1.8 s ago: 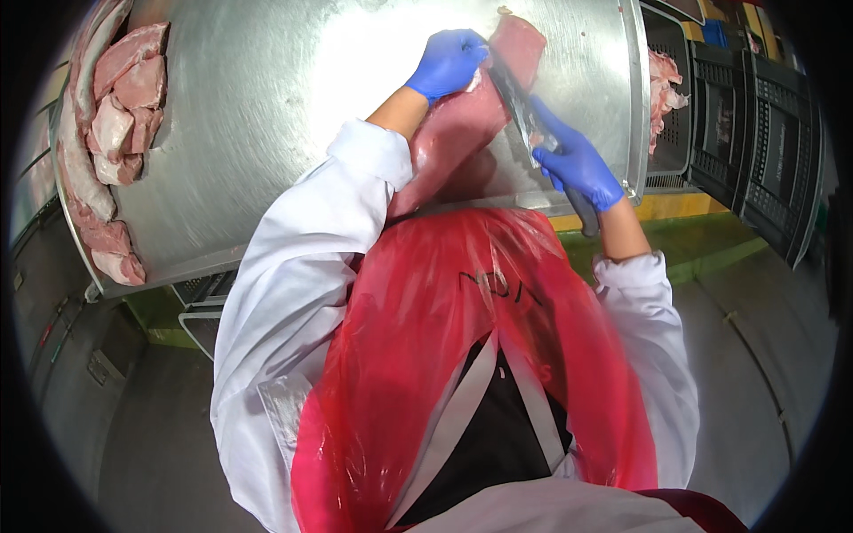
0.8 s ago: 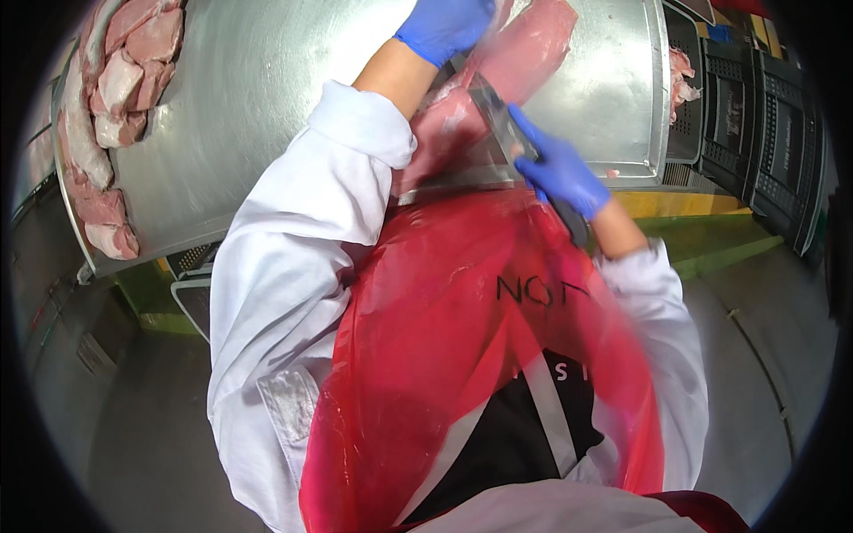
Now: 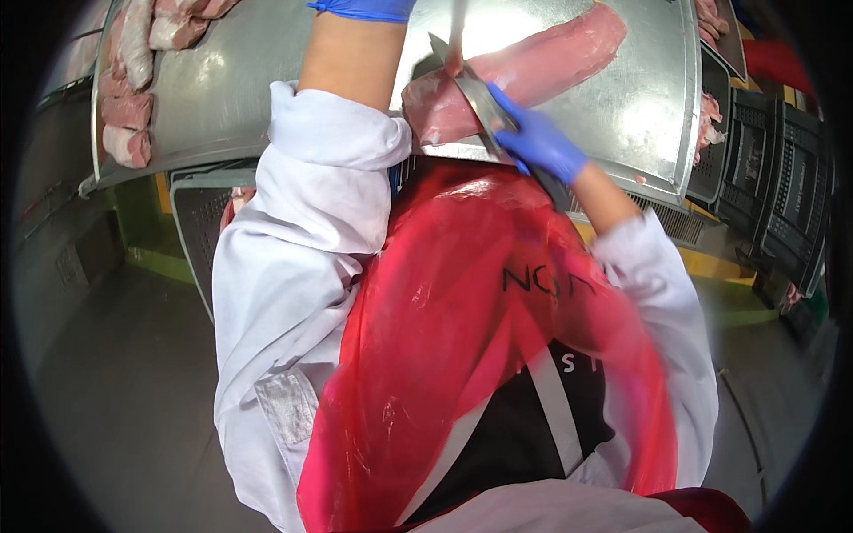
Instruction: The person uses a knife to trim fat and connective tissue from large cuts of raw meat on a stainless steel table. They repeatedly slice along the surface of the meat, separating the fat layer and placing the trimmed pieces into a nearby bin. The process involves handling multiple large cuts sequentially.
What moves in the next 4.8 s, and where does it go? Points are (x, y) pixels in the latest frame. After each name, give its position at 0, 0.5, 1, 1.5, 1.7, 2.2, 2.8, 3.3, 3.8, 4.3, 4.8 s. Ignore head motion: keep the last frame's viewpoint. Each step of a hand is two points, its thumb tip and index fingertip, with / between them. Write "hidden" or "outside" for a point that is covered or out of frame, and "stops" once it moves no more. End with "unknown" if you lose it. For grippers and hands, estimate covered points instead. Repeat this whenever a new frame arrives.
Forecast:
large black-handled butcher knife: (490, 113) (441, 114) (444, 147) (524, 58) (542, 86) (525, 82) (651, 143) (683, 191) (687, 162) (635, 124) (611, 84)
lean pink pork loin: (517, 77) (523, 77) (523, 77) (519, 68) (523, 77) (566, 35) (566, 35) (546, 47) hidden hidden hidden
long thin meat strip: (457, 33) (387, 82) (135, 313) hidden hidden hidden hidden hidden hidden hidden hidden
right hand: (500, 133)/(490, 87) (459, 129)/(441, 92) (470, 160)/(457, 115) (554, 98)/(549, 51) (559, 129)/(554, 81) (542, 125)/(545, 83) (649, 178)/(670, 145) (669, 217)/(692, 197) (677, 183)/(695, 158) (634, 146)/(650, 112) (622, 138)/(630, 92)

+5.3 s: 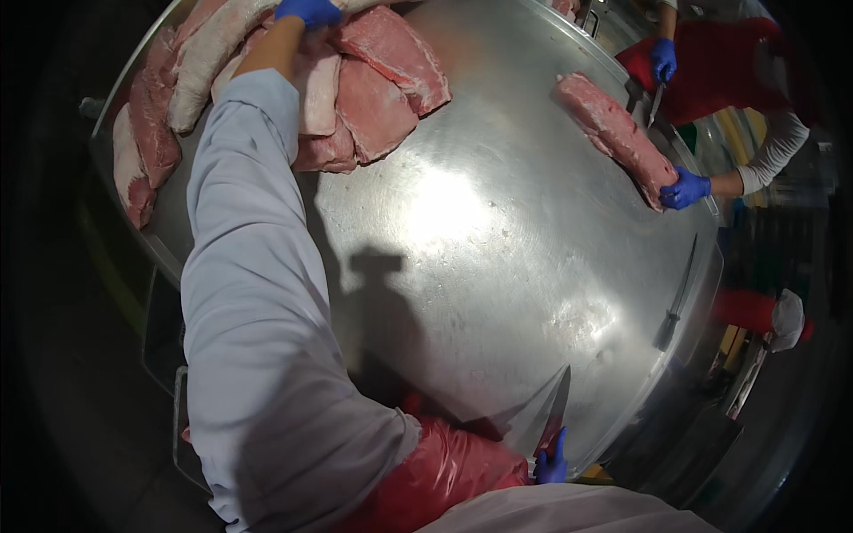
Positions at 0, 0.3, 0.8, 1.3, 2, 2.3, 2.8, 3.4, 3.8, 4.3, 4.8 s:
large black-handled butcher knife: (554, 418) (549, 442) (532, 465) (590, 438) (573, 331) (577, 351) (551, 379) (500, 457) (565, 477) (582, 455) (587, 384)
fat-capped pork loin: (349, 5) (357, 8) (352, 142) (464, 308) (507, 344) (508, 355) (505, 356) (496, 371) (502, 332) (484, 333) (485, 331)
left hand: (331, 17)/outside (329, 62)/(306, 43) (390, 235)/(351, 216) (495, 348)/(507, 303) (560, 342)/(572, 308) (566, 351)/(582, 319) (553, 368)/(568, 338) (543, 375)/(555, 345) (547, 336)/(543, 307) (540, 338)/(542, 296) (565, 305)/(547, 267)
right hand: (544, 458)/(565, 430) (531, 468)/(557, 451) (520, 479)/(544, 465) (572, 458)/(597, 442) (590, 318)/(606, 302) (572, 355)/(597, 331) (548, 385)/(567, 360) (497, 471)/(517, 446) (548, 491)/(573, 475) (568, 471)/(591, 451) (578, 402)/(602, 377)

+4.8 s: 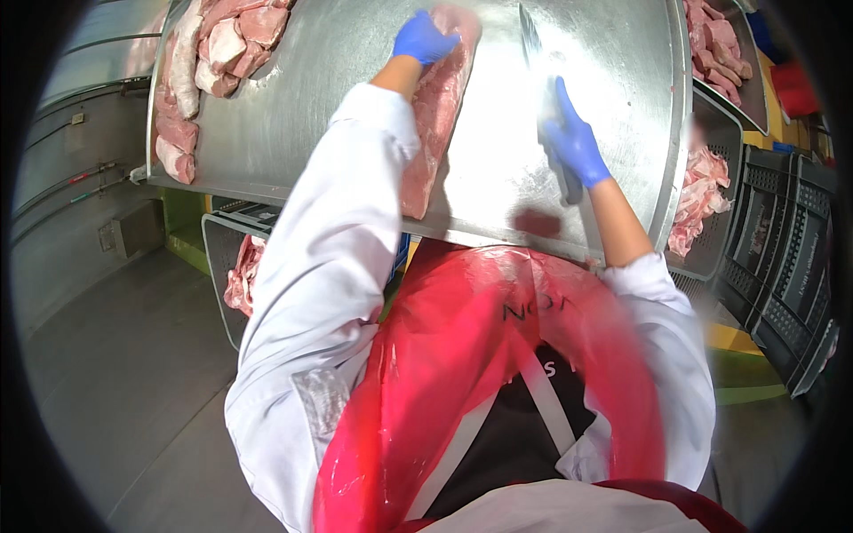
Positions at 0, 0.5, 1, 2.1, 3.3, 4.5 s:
large black-handled butcher knife: (544, 93) (425, 54) (441, 196) (419, 220) (626, 220) (518, 112)
fat-capped pork loin: (435, 107) (426, 115) (408, 120) (408, 120) (427, 99) (490, 129)
long thin meat strip: hidden (394, 74) (315, 125) (254, 220) hidden hidden
left hand: (457, 30)/(419, 16) outside/(414, 2) (248, 80)/(262, 76) (215, 253)/(206, 230) (435, 82)/(393, 58) (491, 77)/(471, 42)
right hand: (549, 121)/(563, 80) (440, 73)/(436, 35) (458, 209)/(443, 169) (451, 227)/(417, 196) (608, 246)/(641, 216) (520, 118)/(518, 70)

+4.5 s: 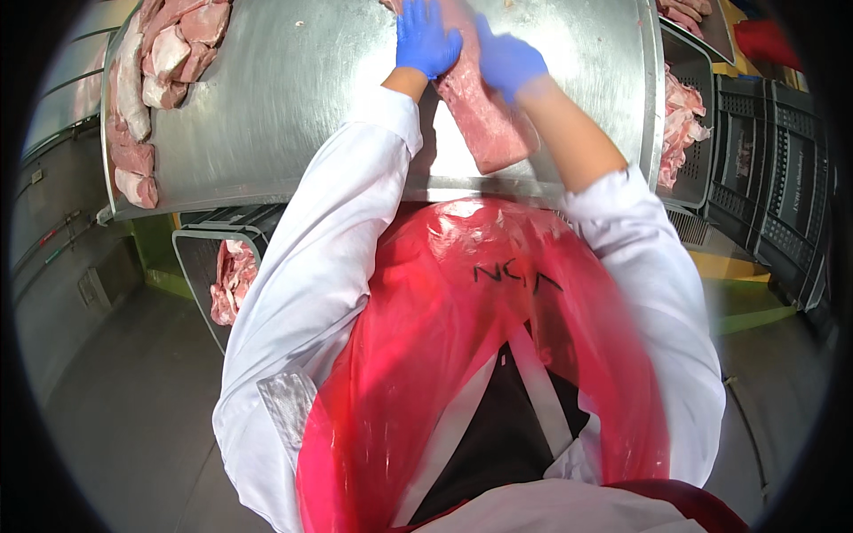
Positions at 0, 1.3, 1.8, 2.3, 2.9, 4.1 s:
large black-handled butcher knife: (490, 60) (545, 124) (477, 55) (618, 141) (607, 122) (620, 75)
fat-capped pork loin: (464, 80) (456, 66) (448, 74) (386, 82) (386, 82) (431, 77)
small pink meat trimming: hidden (476, 26) (476, 26) (520, 114) (199, 264) hidden
left hand: (455, 30)/outside (436, 28)/outside (439, 60)/(422, 26) (500, 100)/(504, 87) (203, 247)/(203, 250) (465, 96)/(494, 59)
right hand: (493, 65)/(484, 19) (560, 163)/(559, 120) (491, 78)/(484, 41) (618, 172)/(630, 136) (611, 160)/(626, 122) (616, 112)/(638, 74)

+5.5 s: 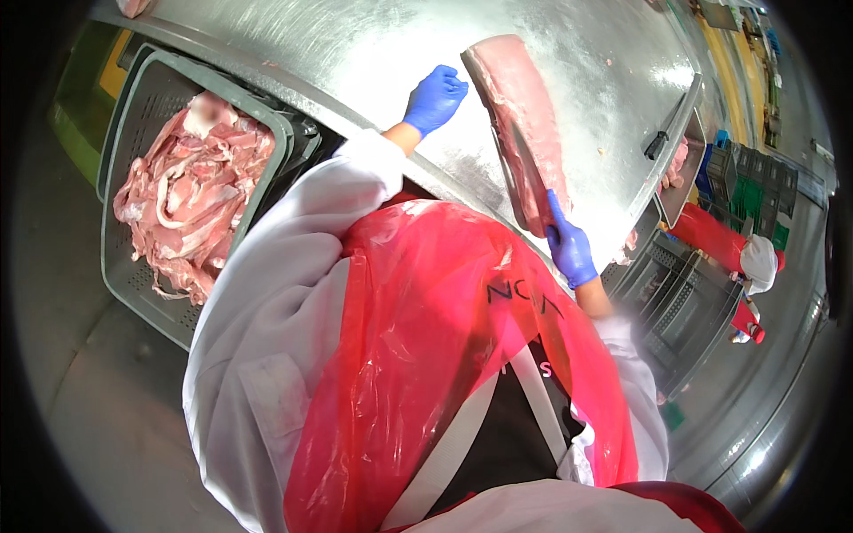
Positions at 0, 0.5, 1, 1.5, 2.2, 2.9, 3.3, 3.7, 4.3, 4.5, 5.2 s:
large black-handled butcher knife: (526, 167) (490, 56) (506, 152) (485, 132) (583, 204) (596, 255) (589, 276) (591, 259) (587, 181) (573, 210) (556, 156)
fat-capped pork loin: (522, 127) (522, 127) (522, 127) (522, 127) (522, 127) (538, 145) (542, 142) (525, 135) (532, 128) (530, 134) (538, 138)
small pink meat trimming: hidden (468, 68) (460, 82) (426, 69) (179, 209) hidden hidden hidden hidden hidden hidden
left hand: (459, 85)/(451, 74) (472, 84)/(472, 87) (451, 81)/(444, 84) (425, 73)/(428, 76) (202, 193)/(180, 174) (546, 143)/(550, 129) (545, 158)/(570, 123) (556, 184)/(572, 172) (582, 153)/(567, 134) (591, 158)/(575, 138) (611, 181)/(600, 168)
right hand: (552, 222)/(557, 184) (501, 104)/(500, 62) (522, 200)/(527, 162) (501, 175)/(499, 136) (569, 236)/(592, 213) (573, 274)/(597, 266) (567, 292)/(591, 284) (578, 269)/(601, 258) (580, 193)/(591, 178) (571, 217)/(584, 193) (531, 193)/(537, 175)

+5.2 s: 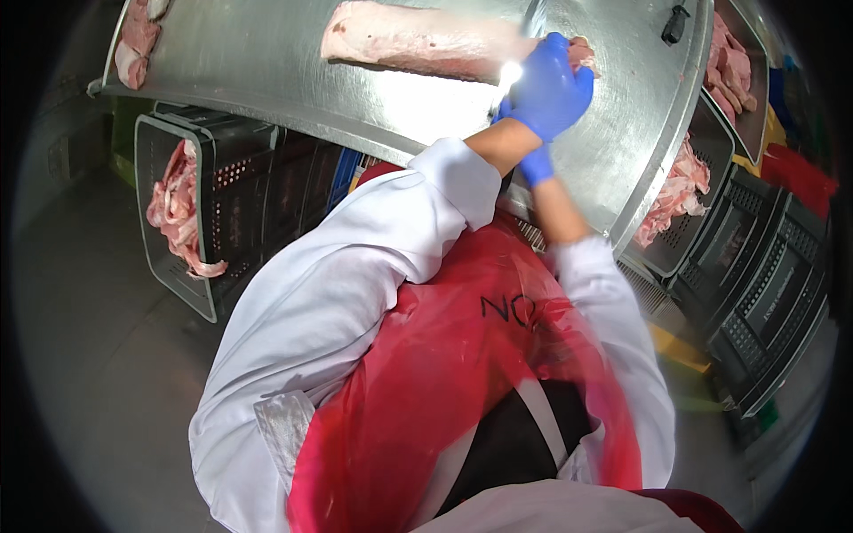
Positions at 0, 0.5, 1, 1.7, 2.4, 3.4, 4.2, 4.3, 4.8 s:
large black-handled butcher knife: (517, 64) (478, 89) (437, 54) (385, 54) (334, 69) (530, 160) (500, 146) (541, 148) (586, 94)
fat-capped pork loin: (450, 44) (441, 39) (434, 38) (395, 28) (382, 32) (450, 33) stops
long sheet of white fat: (566, 53) (538, 37) (543, 29) (530, 9) outside (493, 126) (541, 139) stops
pink and white meat offcut: hidden hidden hidden hidden hidden (432, 94) (287, 67) (198, 108) (183, 156)
left hand: (585, 63)/(564, 53) (595, 52)/(580, 37) (615, 45)/(599, 24) (603, 2)/outside unknown
right hand: (497, 119)/(506, 96) (467, 93)/(484, 70) (431, 73)/(451, 39) (379, 61)/(394, 32) (323, 82)/(337, 57) (554, 202)/(549, 155) (537, 170)/(516, 133) (566, 171)/(557, 133) (583, 125)/(607, 97)

